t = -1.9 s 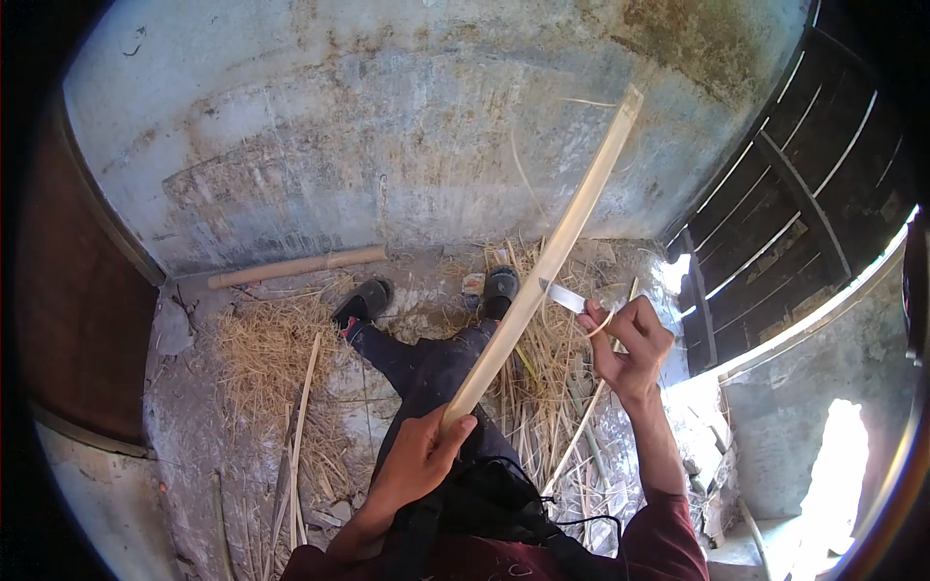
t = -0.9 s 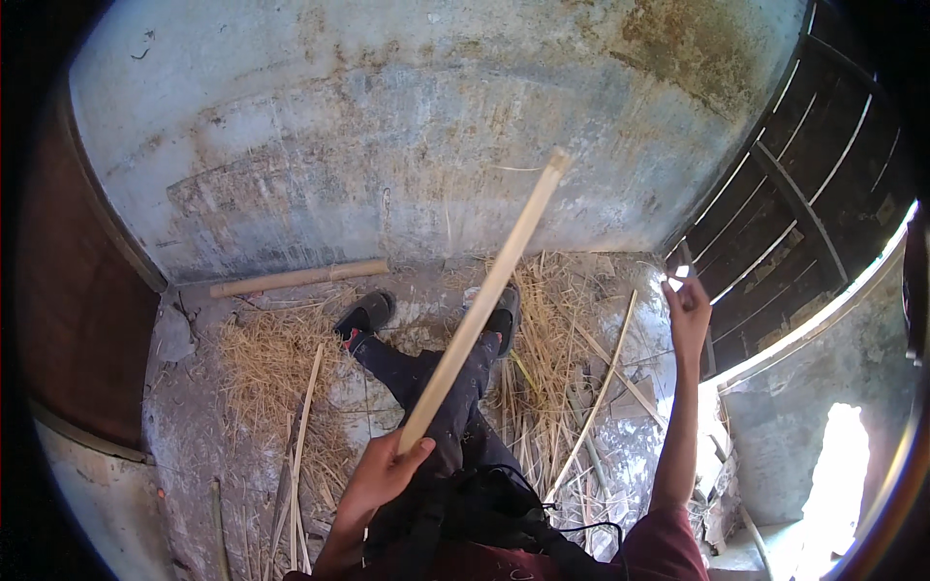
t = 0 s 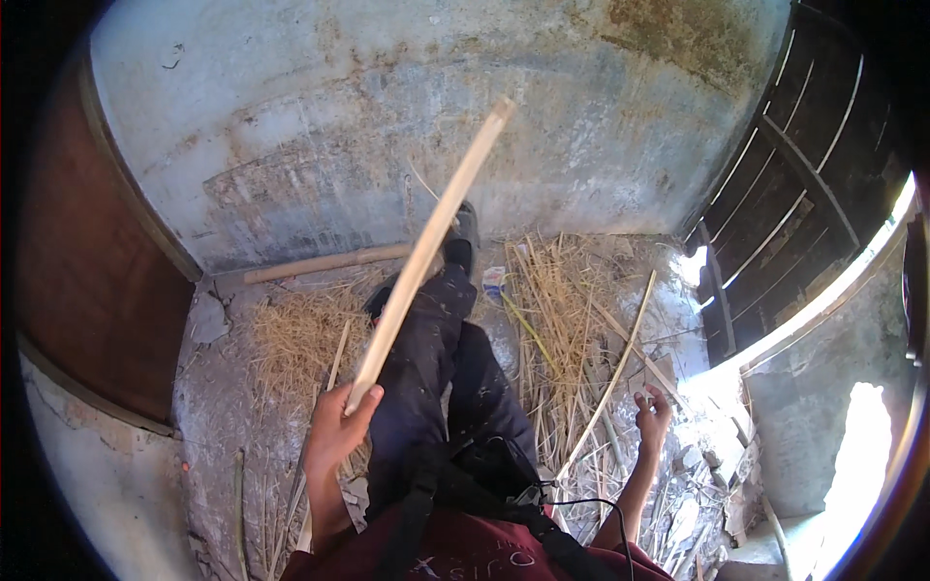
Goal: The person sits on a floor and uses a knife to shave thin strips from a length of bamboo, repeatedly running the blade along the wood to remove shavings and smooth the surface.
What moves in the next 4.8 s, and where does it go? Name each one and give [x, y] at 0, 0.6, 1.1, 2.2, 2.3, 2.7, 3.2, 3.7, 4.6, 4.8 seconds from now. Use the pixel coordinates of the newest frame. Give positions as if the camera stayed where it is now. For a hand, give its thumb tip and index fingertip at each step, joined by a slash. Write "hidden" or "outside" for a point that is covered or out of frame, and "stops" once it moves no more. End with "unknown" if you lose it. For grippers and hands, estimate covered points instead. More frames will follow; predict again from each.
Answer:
knife with green handle: [648, 398] [642, 374] [644, 376] [489, 244] [487, 239] [484, 225] [451, 252] [620, 306] [559, 462] [597, 459]
long pale bamboo strip: [424, 253] [187, 245] [335, 385] [382, 277] [394, 269] [384, 258] [353, 209] [259, 301] hidden hidden
left hand: [377, 389]/[372, 407] [211, 397]/[232, 412] [334, 403]/[337, 423] [410, 267]/[404, 257] [424, 262]/[420, 251] [429, 252]/[416, 242] [412, 235]/[399, 218] [212, 300]/[217, 296] [296, 394]/[290, 396] [292, 345]/[289, 344]
right hand: [639, 398]/[645, 388] [632, 379]/[637, 367] [640, 382]/[647, 370] [490, 259]/[482, 226] [486, 251]/[478, 226] [475, 249]/[472, 242] [439, 270]/[443, 263] [610, 313]/[613, 314] [558, 457]/[567, 464] [590, 456]/[592, 461]

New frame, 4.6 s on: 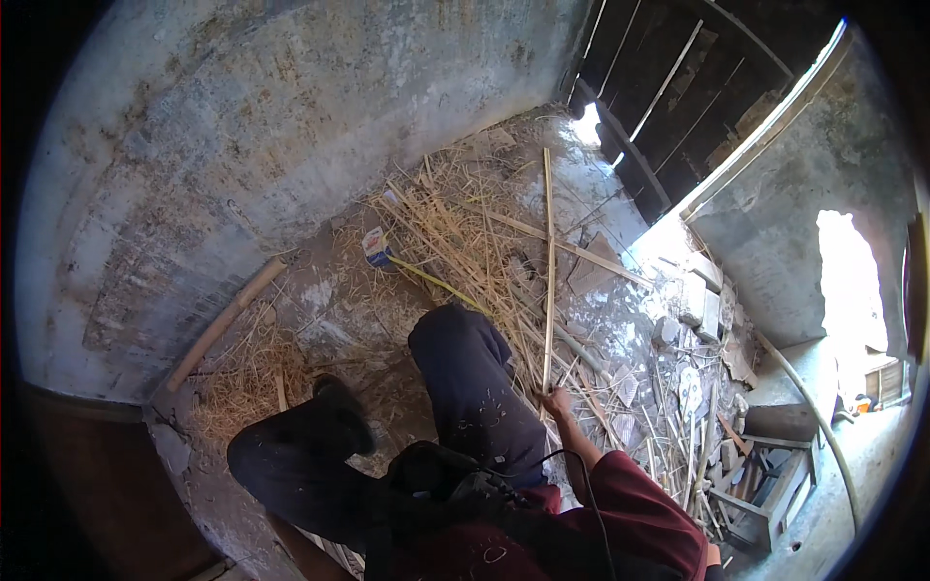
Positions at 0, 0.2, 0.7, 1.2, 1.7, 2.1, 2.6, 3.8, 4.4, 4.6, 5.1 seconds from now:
knife with green handle: [539, 395] [575, 380] [583, 264] [384, 282] [446, 248] [382, 250] [234, 300] [286, 348] [332, 382] [341, 375] [349, 372]
bamboo strip with nodes: [551, 283] [567, 273] [517, 273] [185, 414] [153, 415] [158, 405] [127, 388] [172, 419] [254, 478] [281, 484] [315, 495]
left hand: [272, 476]/[271, 478] [235, 445]/[234, 441] [308, 394]/[284, 354] [337, 320]/[311, 279] [209, 330]/[211, 324] [136, 390]/[119, 347] [81, 359]/[104, 311] unknown
right hand: [536, 393]/[548, 392] [566, 381]/[571, 383] [584, 247]/[566, 267] [364, 272]/[360, 286] [418, 265]/[410, 238] [369, 263]/[359, 250] [226, 325]/[217, 306] [298, 362]/[288, 345] [338, 391]/[340, 381] [341, 385]/[343, 377] [353, 383]/[357, 378]

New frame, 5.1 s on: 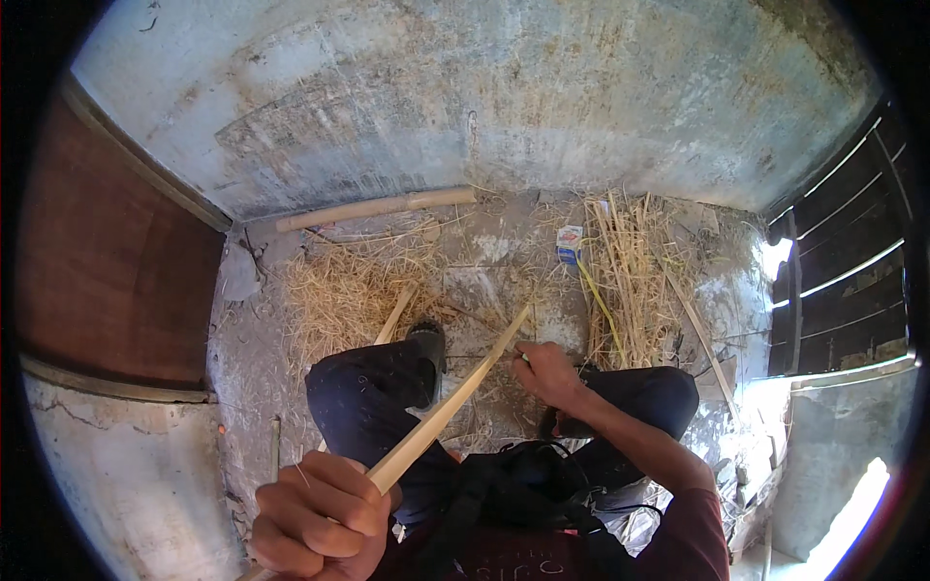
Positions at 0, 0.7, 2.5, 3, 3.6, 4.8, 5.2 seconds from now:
knife with green handle: [517, 353] [509, 362] [495, 392] [490, 398] [497, 390] [508, 381] [501, 384]
bamboo strip with nodes: [410, 447] [412, 469] [459, 445] [460, 451] [453, 450] [421, 456] [415, 441]
left hand: outside/[309, 556] outside [359, 539]/[405, 497] [364, 555]/[411, 512] [358, 552]/[400, 512] [345, 562]/[346, 467] [323, 474]/[372, 452]
right hand: [515, 365]/[519, 362] [501, 377]/[496, 352] [496, 398]/[497, 394] [492, 405]/[490, 397] [498, 396]/[503, 395] [506, 388]/[510, 386] [501, 391]/[503, 387]

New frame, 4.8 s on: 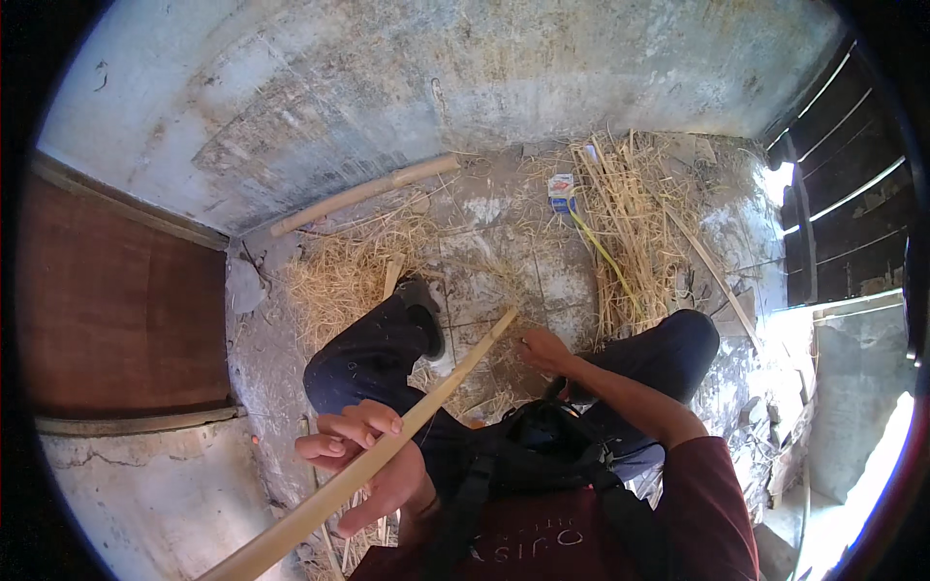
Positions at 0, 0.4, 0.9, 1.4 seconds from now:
knife with green handle: [519, 340] [512, 345] [515, 330] [527, 317]
bamboo strip with nodes: [410, 424] [407, 410] [428, 412] [413, 434]
left hand: [343, 539]/[337, 444] [318, 454]/[368, 427] [322, 465]/[384, 461] [242, 536]/[312, 524]
right hand: [518, 348]/[522, 345] [513, 351]/[516, 347] [512, 334]/[514, 331] [528, 323]/[531, 317]

